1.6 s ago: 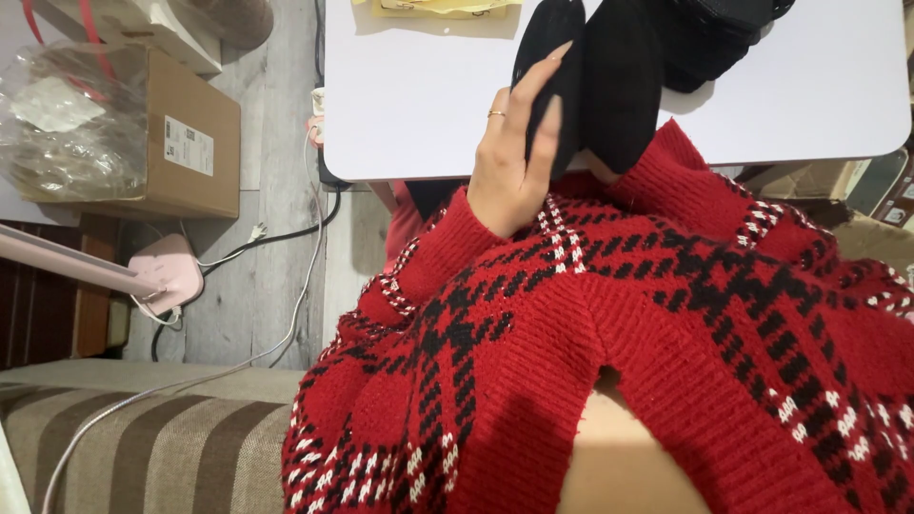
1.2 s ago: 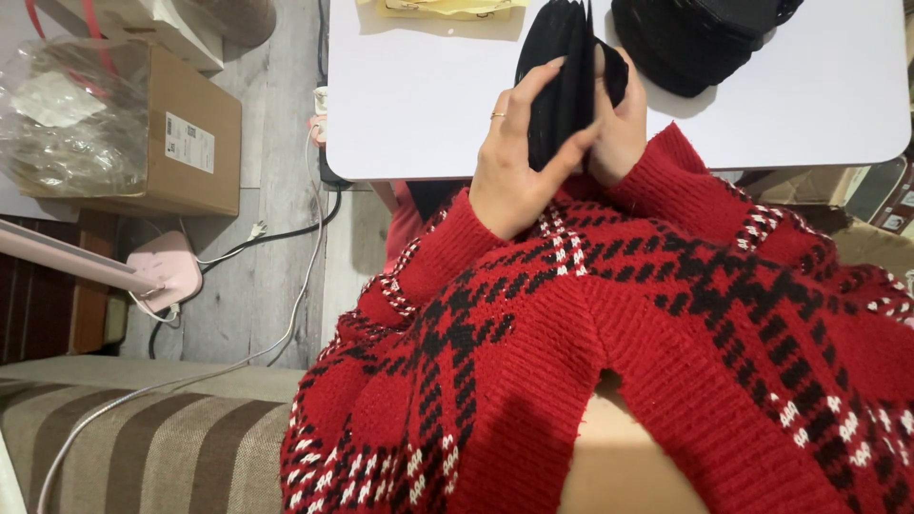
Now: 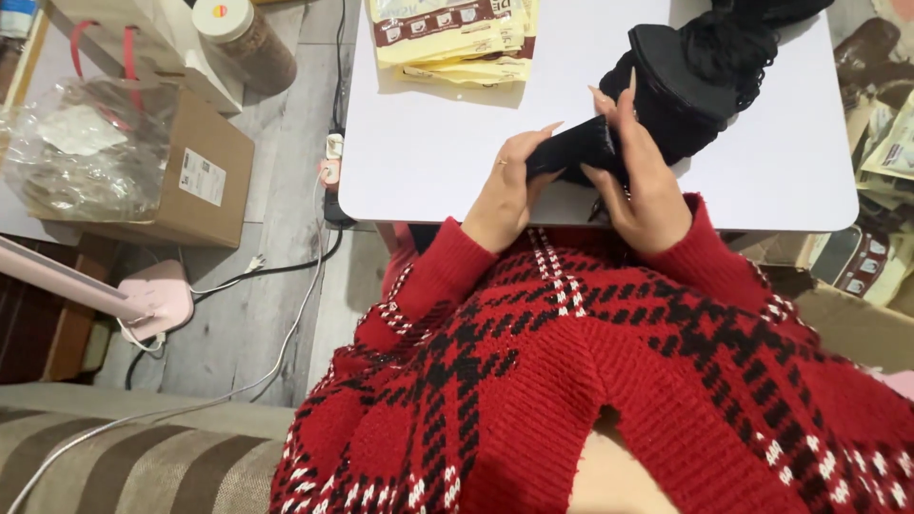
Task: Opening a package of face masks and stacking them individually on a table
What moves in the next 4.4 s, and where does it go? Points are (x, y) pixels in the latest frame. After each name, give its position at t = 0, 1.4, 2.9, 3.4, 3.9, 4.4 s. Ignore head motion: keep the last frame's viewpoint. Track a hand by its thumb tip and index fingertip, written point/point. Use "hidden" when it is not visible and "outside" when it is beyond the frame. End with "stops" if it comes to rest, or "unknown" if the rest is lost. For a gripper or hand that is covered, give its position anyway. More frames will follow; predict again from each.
bundle of black face masks: (574, 150) (655, 191) (615, 169) (634, 159) (627, 163) (663, 171)
yellow and brown mask pouch: (446, 20) (444, 18) (552, 49) (569, 51) (576, 55) (605, 91)
left hand: (552, 172)/(545, 132) (440, 66)/(439, 18) (502, 119)/(537, 91) (530, 133)/(546, 107) (534, 123)/(554, 88) (562, 199)/(525, 153)
right hand: (583, 165)/(622, 98) (654, 202)/(677, 190) (628, 167)/(630, 110) (658, 136)/(657, 109) (646, 149)/(657, 120) (676, 157)/(707, 123)

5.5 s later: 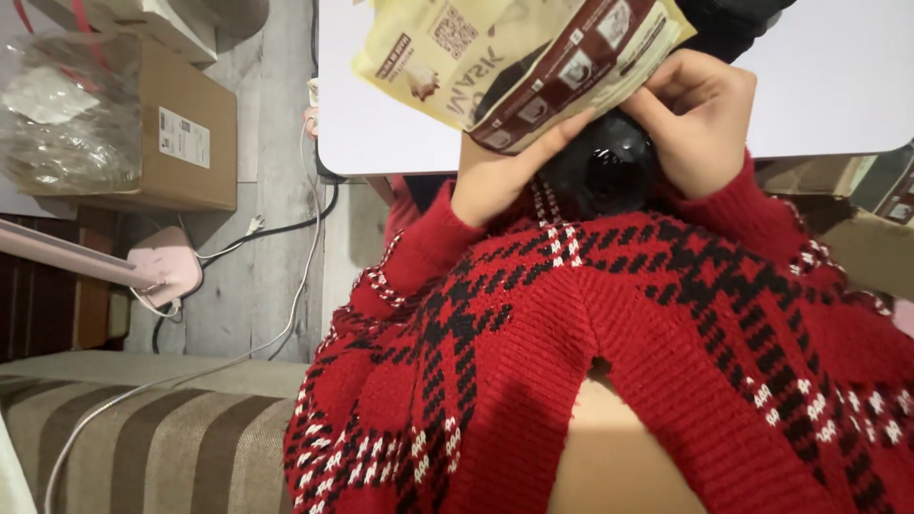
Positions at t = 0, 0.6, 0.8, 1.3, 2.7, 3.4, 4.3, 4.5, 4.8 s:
bundle of black face masks: (578, 121) (555, 102) (550, 95) (556, 83) (571, 68) (583, 120) (611, 62) (619, 70) (601, 111)
yellow and brown mask pouch: (521, 64) (519, 65) (513, 69) (546, 64) (572, 75) (590, 116) (600, 69) (608, 81) (612, 91)
left hand: (579, 121)/(569, 78) (569, 124)/(554, 77) (559, 137)/(553, 83) (555, 119)/(534, 62) (586, 147)/(574, 85) (573, 135)/(570, 98) (608, 133)/(651, 111) (620, 118)/(648, 76) (630, 135)/(590, 83)
right hand: (614, 82)/(636, 101) (596, 112)/(591, 97) (599, 122)/(594, 98) (612, 92)/(606, 77) (613, 112)/(618, 92) (618, 115)/(623, 93) (685, 18)/(710, 19) (678, 29)/outside (664, 34)/outside

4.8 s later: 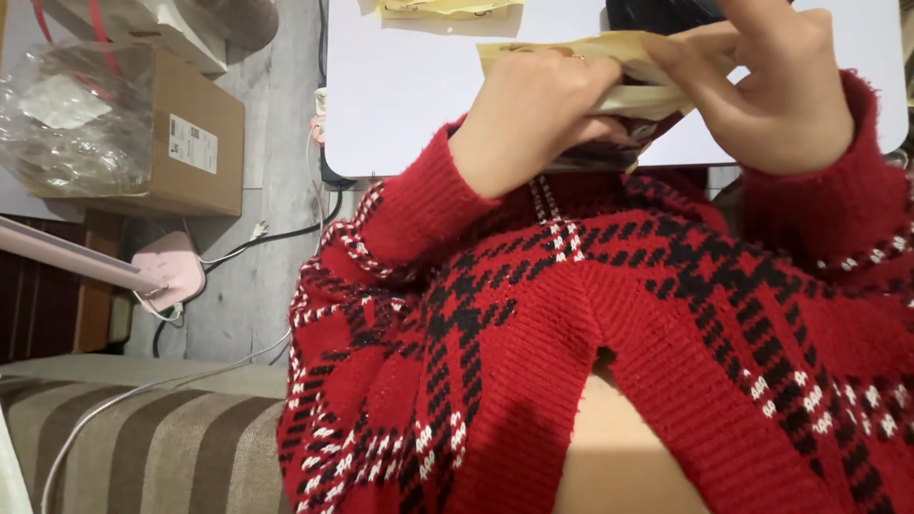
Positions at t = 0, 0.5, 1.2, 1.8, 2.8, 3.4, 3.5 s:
bundle of black face masks: (596, 116) (574, 169) (567, 163) (575, 163) (587, 168) hidden hidden
yellow and brown mask pouch: (607, 97) (592, 118) (574, 125) (583, 136) (590, 143) stops
left hand: (625, 140)/(586, 90) (608, 109)/(604, 61) (547, 80)/(537, 82) (576, 94)/(564, 75) (552, 105)/(576, 83) (559, 125)/(570, 86) (578, 132)/(579, 87)
right hand: (656, 43)/outside (641, 74)/(676, 31) (638, 76)/(652, 8) (613, 70)/(623, 69) (633, 79)/(618, 92) (676, 73)/(661, 87) (670, 78)/(654, 91)

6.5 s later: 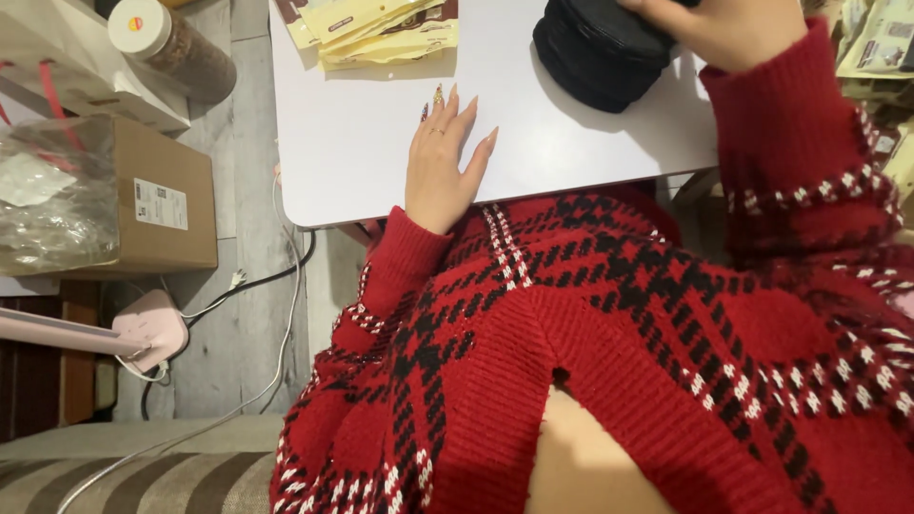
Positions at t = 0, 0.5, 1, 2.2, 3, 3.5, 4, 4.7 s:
small bunch of black face masks: hidden hidden hidden hidden hidden hidden (652, 72) (463, 121)
left hand: (491, 138)/(477, 102) (491, 139)/(476, 102) (490, 138)/(475, 101) (491, 141)/(476, 106) (491, 142)/(476, 106) (490, 142)/(476, 108) (465, 125)/(468, 95) (446, 114)/(454, 126)

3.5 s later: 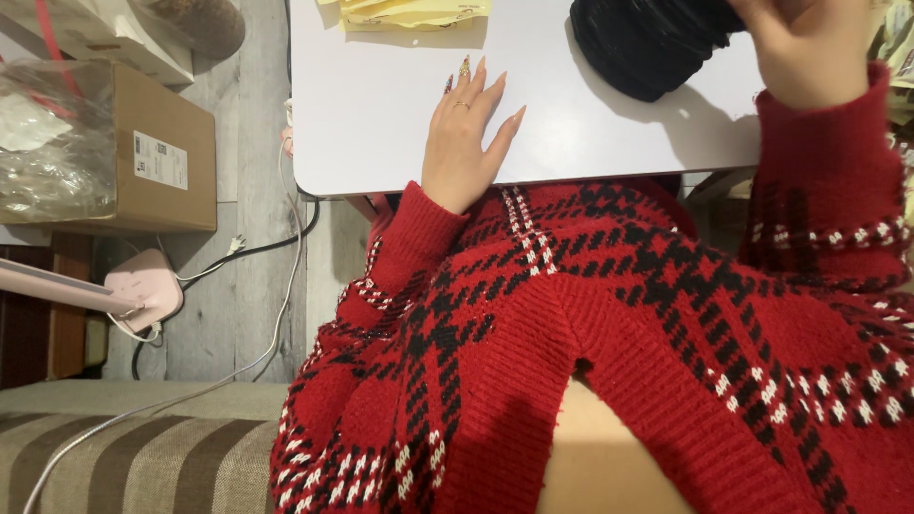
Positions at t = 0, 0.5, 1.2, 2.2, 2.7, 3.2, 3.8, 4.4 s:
small bunch of black face masks: hidden (708, 50) (494, 91) (505, 83) (502, 80) (495, 80) (499, 82) (504, 92)
left hand: (517, 117)/(505, 79) (495, 96)/(500, 64) (478, 82)/(483, 96) (480, 81)/(484, 59) (471, 83)/(482, 59) (462, 85)/(469, 57) (462, 79)/(492, 79) (470, 83)/(506, 93)

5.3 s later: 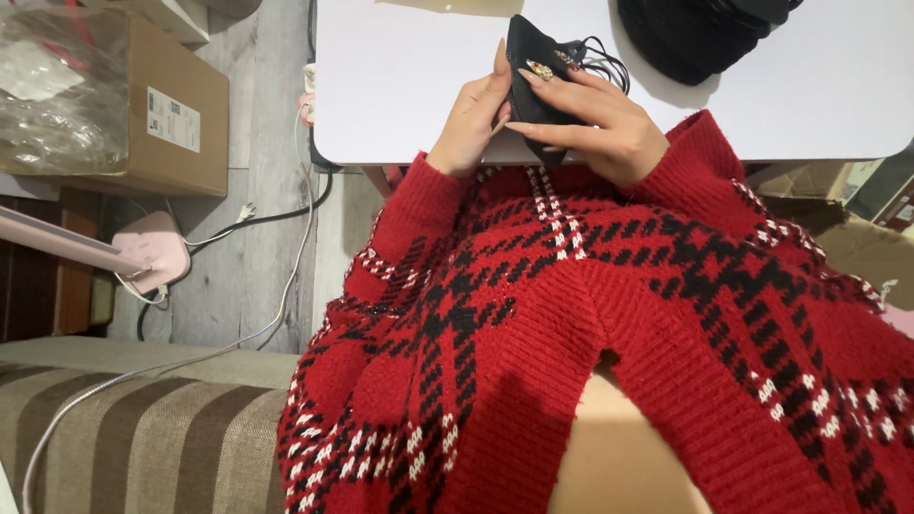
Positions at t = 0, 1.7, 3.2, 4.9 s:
left hand: (504, 70)/(500, 112) (514, 62)/(527, 46) (505, 59)/(518, 34) (514, 64)/(524, 41)
right hand: (553, 138)/(527, 126) outside/(809, 11) (557, 110)/(525, 116) outside

